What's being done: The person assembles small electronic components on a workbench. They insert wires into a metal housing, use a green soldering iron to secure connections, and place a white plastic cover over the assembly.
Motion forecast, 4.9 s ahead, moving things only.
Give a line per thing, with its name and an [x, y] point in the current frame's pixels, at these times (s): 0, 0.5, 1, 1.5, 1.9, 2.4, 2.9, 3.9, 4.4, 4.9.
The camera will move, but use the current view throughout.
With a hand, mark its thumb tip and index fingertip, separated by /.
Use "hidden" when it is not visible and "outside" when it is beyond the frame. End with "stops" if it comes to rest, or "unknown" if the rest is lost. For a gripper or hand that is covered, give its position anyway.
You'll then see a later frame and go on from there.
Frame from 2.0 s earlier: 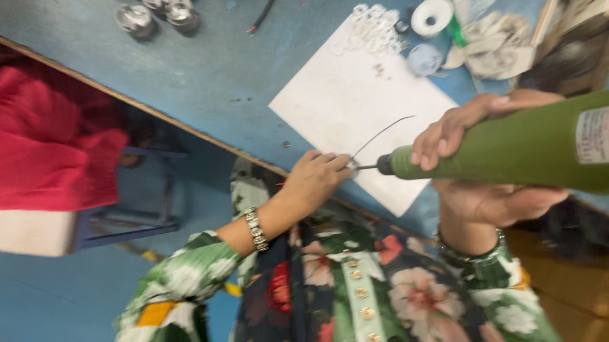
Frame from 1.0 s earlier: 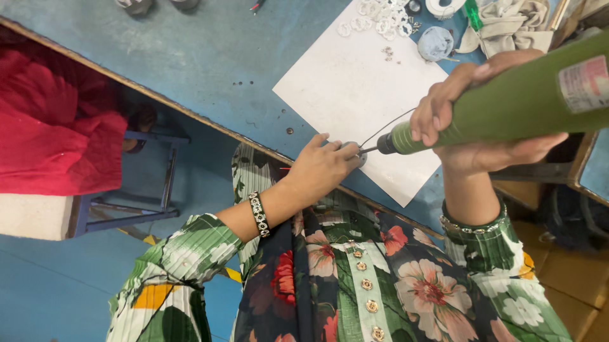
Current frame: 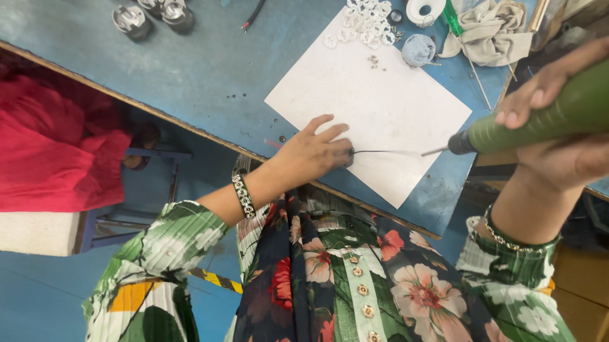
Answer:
green electric screwdriver: [542, 119] [560, 142] [581, 128] [568, 122] [570, 115] [585, 118] [587, 92] [561, 89] [515, 102] [477, 116]
left hand: [336, 162]/[342, 162] [324, 142]/[338, 114] [368, 66]/[368, 60] [367, 68]/[374, 63] [359, 78]/[360, 76] [364, 69]/[372, 58] [361, 124]/[361, 121] [360, 130]/[360, 125] [344, 186]/[331, 131] [340, 176]/[335, 135]
right hand: outside/[589, 51] outside/[567, 112] [608, 171]/[550, 107] [593, 159]/[535, 103] [587, 155]/[520, 105] outside/[537, 109] outside/[592, 66] outside/[573, 57] [591, 146]/[506, 77] [510, 159]/[440, 102]

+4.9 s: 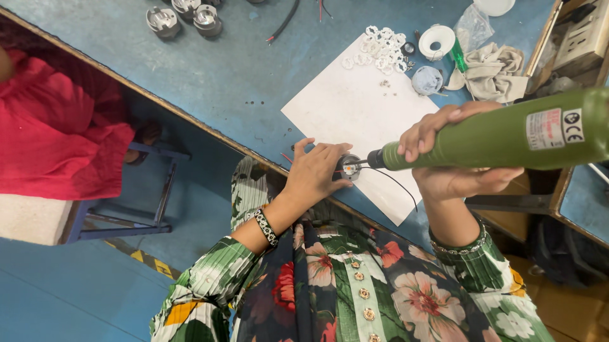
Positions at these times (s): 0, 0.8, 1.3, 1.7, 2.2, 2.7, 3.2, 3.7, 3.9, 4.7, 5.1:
green electric screwdriver: [495, 139] [462, 121] [474, 92] [467, 98] [472, 105] [469, 113] [466, 99] [457, 103] [459, 103] [446, 119] [469, 137]
left hand: [349, 187]/[349, 146] [351, 184]/[354, 154] [349, 185]/[353, 154] [343, 189]/[356, 158] [342, 187]/[355, 156] [342, 187]/[356, 156] [343, 184]/[356, 155] [344, 186]/[356, 156] [343, 185]/[354, 156] [343, 187]/[354, 157] [346, 189]/[345, 158]
right hand: [524, 179]/[460, 123] [496, 147]/[409, 119] [533, 115]/[436, 92] [524, 119]/[426, 99] [494, 133]/[435, 98] [510, 140]/[426, 108] [512, 125]/[424, 104] [499, 121]/[419, 105] [498, 134]/[419, 113] [500, 136]/[411, 108] [540, 159]/[454, 131]

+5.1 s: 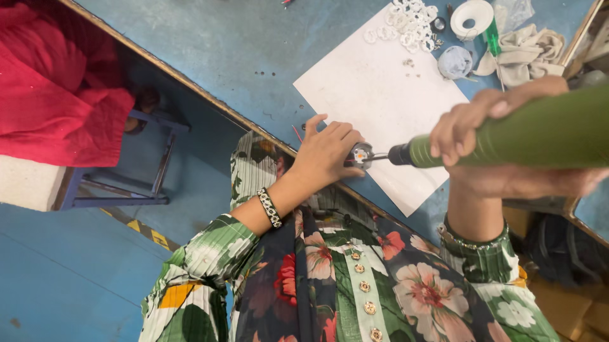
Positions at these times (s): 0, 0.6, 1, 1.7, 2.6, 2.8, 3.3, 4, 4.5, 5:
green electric screwdriver: [519, 133] [522, 157] [509, 161] [509, 162] [594, 172] [600, 172] [587, 168] [590, 160] [606, 161] [534, 124]
round metal LED housing with wires: [360, 156] [362, 154] [361, 158] [365, 155] [410, 172] [409, 176] [398, 174] [372, 171] [370, 147] [362, 150]
left hand: [360, 175]/[361, 143] [366, 172]/[356, 141] [366, 174]/[363, 141] [368, 171]/[364, 140] [403, 186]/[425, 166] [404, 192]/[418, 164] [411, 202]/[401, 148] [372, 197]/[385, 156] [350, 146]/[360, 116] [364, 166]/[362, 136]
right hand: [600, 165]/[502, 125] [603, 200]/[514, 137] [581, 204]/[488, 145] [577, 205]/[484, 143] outside/[605, 157] outside outside/[593, 152] outside/[604, 142] outside [602, 173]/[501, 109]

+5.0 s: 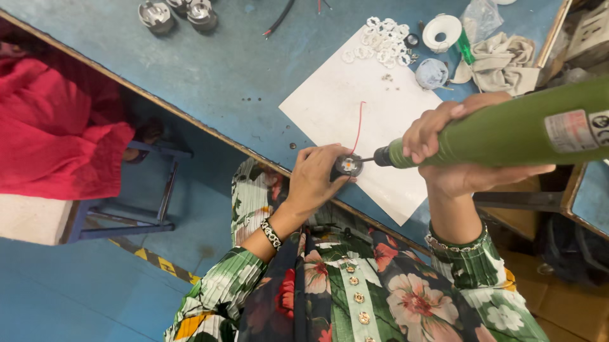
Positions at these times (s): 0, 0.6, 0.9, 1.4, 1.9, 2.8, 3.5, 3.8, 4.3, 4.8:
green electric screwdriver: [500, 133] [487, 130] [502, 133] [488, 127] stops
round metal LED housing with wires: [348, 165] [346, 165] [347, 164] [350, 166] [357, 171] [365, 184] stops
green-handled manual screwdriver: [469, 65] [469, 65] [469, 65] [469, 65] [489, 119] [461, 196] [454, 202] [458, 219] [456, 238] [475, 223]
left hand: [353, 180]/[347, 151] [350, 179]/[347, 152] [351, 179]/[348, 151] [358, 185]/[350, 153] [361, 185]/[358, 159] [367, 199]/[369, 170] stops
right hand: [568, 177]/[468, 120] [569, 170]/[469, 115] outside/[511, 102] [548, 103]/[551, 89] [483, 122]/[485, 126] [395, 183]/[386, 180] [391, 183]/[384, 182] [393, 187]/[390, 190] [396, 191]/[391, 195] [398, 192]/[394, 189]

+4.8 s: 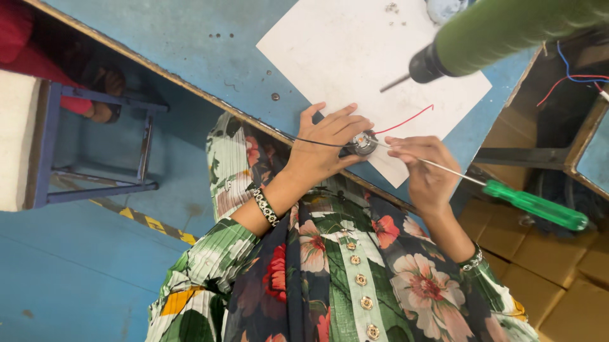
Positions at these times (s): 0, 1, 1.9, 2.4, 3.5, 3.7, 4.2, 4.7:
green electric screwdriver: [504, 30] [504, 30] [504, 30] [567, 37] [514, 148] [511, 145] [516, 147] [503, 142]
green-handled manual screwdriver: [485, 185] [456, 191] [485, 49] [472, 41] stops
left hand: [362, 161]/[370, 124] [365, 156]/[369, 123] [368, 161]/[368, 126] [370, 161]/[368, 125] [373, 157]/[365, 121] stops
right hand: [399, 150]/[396, 147] [382, 148]/[380, 147] [485, 92]/[482, 104] outside outside/[580, 105] outside/[567, 105] outside/[550, 129] [581, 184]/[540, 138]

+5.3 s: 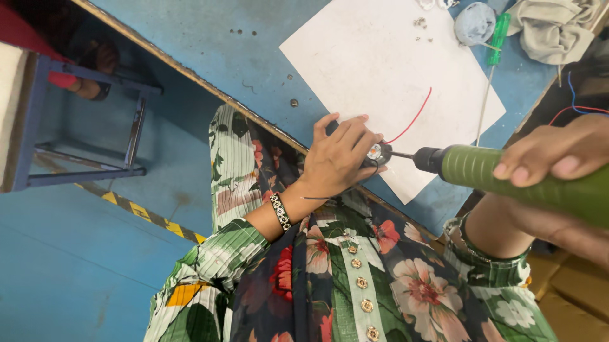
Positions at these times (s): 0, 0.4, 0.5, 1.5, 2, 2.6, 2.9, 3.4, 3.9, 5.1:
green electric screwdriver: [533, 180] [533, 197] [532, 194] [520, 170] [543, 178] [535, 172] [533, 169] [529, 170] [542, 180] [586, 167]
left hand: [381, 167]/[379, 138] [382, 167]/[378, 137] [382, 166]/[378, 136] [379, 166]/[377, 136] [381, 167]/[376, 136] [379, 165]/[376, 135] [380, 166]/[377, 135] [379, 165]/[377, 135] [380, 166]/[376, 137] [369, 179]/[376, 162]
right hand: [596, 226]/[571, 166] outside/[575, 188] outside/[564, 181] [607, 249]/[537, 156] outside/[580, 165] outside/[564, 160] outside/[545, 156] outside/[547, 154] outside/[593, 180] outside

